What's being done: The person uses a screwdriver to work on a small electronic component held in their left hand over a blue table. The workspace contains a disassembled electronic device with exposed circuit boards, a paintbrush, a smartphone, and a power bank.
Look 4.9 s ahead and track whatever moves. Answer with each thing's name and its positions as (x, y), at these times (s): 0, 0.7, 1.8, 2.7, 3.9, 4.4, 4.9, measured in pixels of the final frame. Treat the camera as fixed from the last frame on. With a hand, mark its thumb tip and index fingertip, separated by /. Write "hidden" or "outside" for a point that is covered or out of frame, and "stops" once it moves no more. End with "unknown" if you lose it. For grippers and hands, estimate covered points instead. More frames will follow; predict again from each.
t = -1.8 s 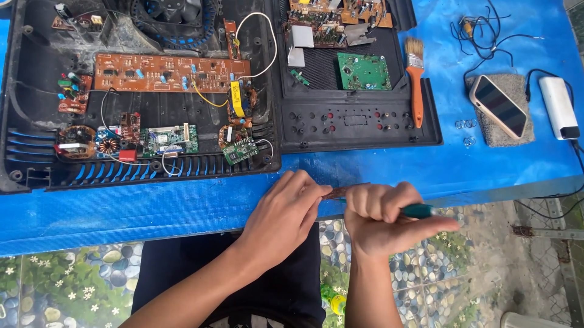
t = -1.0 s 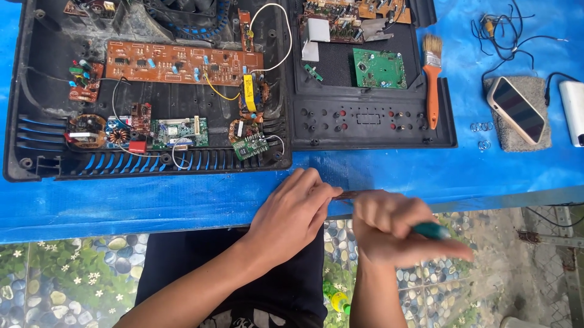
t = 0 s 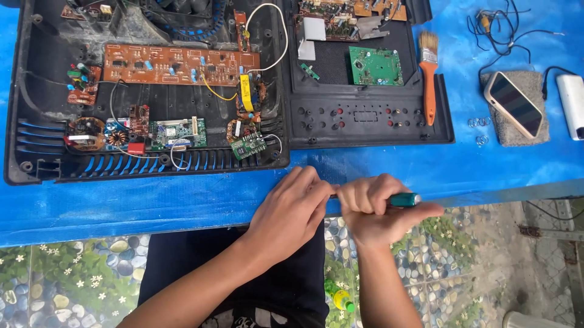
teal screwdriver: (400, 200) (402, 197) (396, 193) (401, 195) (400, 180) (426, 189) (436, 223)
small brown circuit board strip: (334, 191) (334, 191) (335, 190) (335, 188) (336, 192) (342, 199) (387, 202)
left hand: (322, 199)/(327, 203) (323, 197)/(328, 201) (323, 198)/(326, 205) (322, 197)/(330, 199) (323, 198)/(327, 206) (323, 203)/(330, 205) (359, 214)/(357, 211)
right hand: (441, 214)/(380, 213) (443, 211)/(382, 211) (438, 203)/(378, 208) (443, 207)/(380, 208) (438, 186)/(377, 196) (474, 202)/(403, 204) (403, 207)/(402, 211)

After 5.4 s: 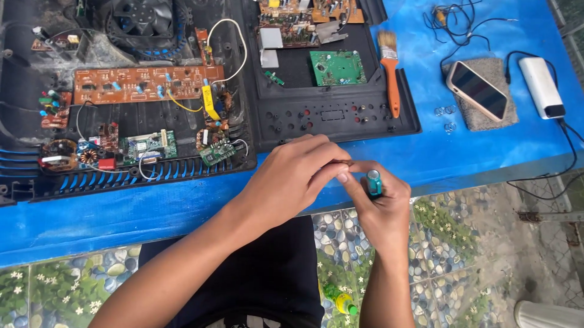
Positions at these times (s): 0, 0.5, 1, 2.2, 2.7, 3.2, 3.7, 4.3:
teal screwdriver: (373, 184) (393, 196) (382, 195) (401, 183) (408, 202) (328, 206) stops
small brown circuit board strip: (347, 164) (339, 156) (337, 154) (322, 162) (322, 154) (316, 164) hidden hidden
left hand: (344, 165)/(344, 163) (342, 157)/(336, 164) (337, 152)/(328, 163) (328, 157)/(324, 159) (326, 156)/(322, 160) (327, 155)/(319, 166) (325, 156)/(317, 166) (328, 157)/(322, 167)
right hand: (342, 175)/(343, 175) (425, 203)/(369, 206) (418, 215)/(364, 203) (427, 198)/(379, 195) (436, 223)/(381, 208) (312, 192)/(317, 196) (311, 194)/(313, 201) (316, 196)/(318, 198)

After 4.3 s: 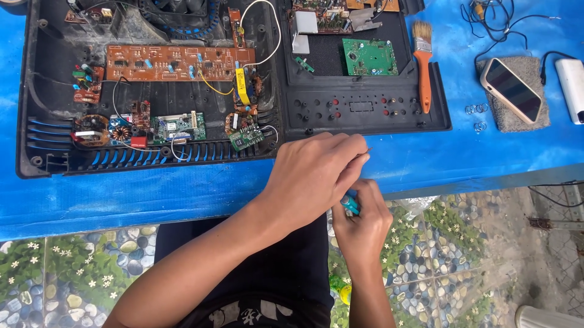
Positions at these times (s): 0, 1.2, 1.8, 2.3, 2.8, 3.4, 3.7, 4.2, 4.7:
left hand: (362, 152)/(354, 162) (365, 155)/(356, 164) (367, 168)/(357, 173) (366, 165)/(360, 167) (370, 166)/(361, 167) (374, 166)/(365, 169) (370, 158)/(360, 165) (367, 155)/(358, 162) (365, 159)/(360, 168)

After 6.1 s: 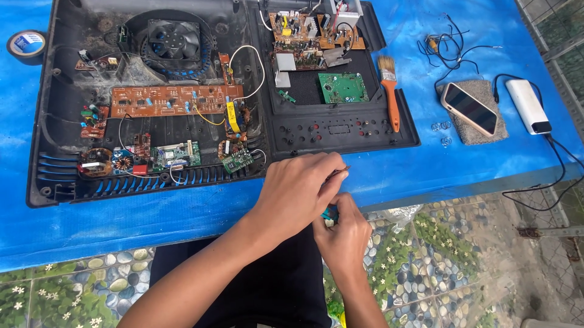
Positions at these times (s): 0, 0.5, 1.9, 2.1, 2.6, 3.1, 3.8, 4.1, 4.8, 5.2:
right hand: (323, 209)/(328, 208) (322, 206)/(328, 209) (324, 204)/(332, 203) (335, 211)/(333, 204) (327, 214)/(329, 213) (324, 202)/(329, 208) (328, 209)/(330, 207) (322, 203)/(325, 211) stops

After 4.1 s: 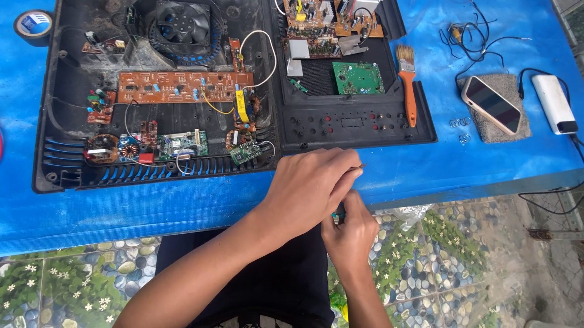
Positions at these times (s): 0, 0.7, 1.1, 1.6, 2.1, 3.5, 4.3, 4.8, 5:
teal screwdriver: (338, 215) (345, 211) (341, 213) (339, 213) (342, 211) outside (412, 207) (372, 206) (395, 206)
small brown circuit board strip: hidden hidden hidden hidden hidden hidden (351, 173) (350, 159) (355, 159)
left hand: (352, 167)/(352, 175) (352, 168)/(350, 178) (351, 167)/(348, 179) (349, 167)/(346, 179) (357, 168)/(346, 177) (350, 177)/(346, 182) (362, 166)/(365, 160) (354, 157)/(363, 144) (352, 164)/(364, 153)
right hand: (332, 198)/(334, 207) (334, 198)/(338, 202) (332, 196)/(335, 204) (330, 197)/(335, 206) (333, 202)/(338, 205) outside (393, 191)/(382, 184) (354, 194)/(353, 189) (382, 200)/(376, 208)

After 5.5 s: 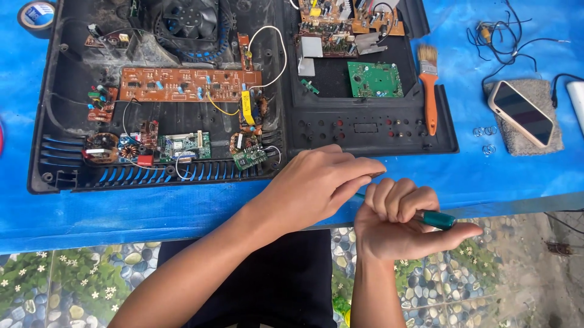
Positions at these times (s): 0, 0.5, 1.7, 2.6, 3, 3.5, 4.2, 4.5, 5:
teal screwdriver: (427, 217) (425, 225) (413, 190) (407, 187) (409, 191) (428, 199) (397, 184) (391, 193) (372, 202)
small brown circuit board strip: (374, 174) (372, 173) hidden hidden (369, 168) (362, 221) stops
left hand: (367, 179)/(381, 173) (366, 178)/(375, 175) (359, 173)/(369, 174) (353, 174)/(368, 170) (363, 173)/(370, 171) (381, 183)/(381, 180) (376, 180)/(370, 176) (373, 178)/(371, 175) (371, 175)/(374, 174)
right hand: (468, 232)/(402, 224) (457, 238)/(398, 229) (430, 172)/(406, 192) (432, 173)/(405, 191) (446, 176)/(414, 192) (479, 181)/(435, 191) (443, 153)/(420, 154) (446, 160)/(415, 155) (427, 147)/(397, 152)

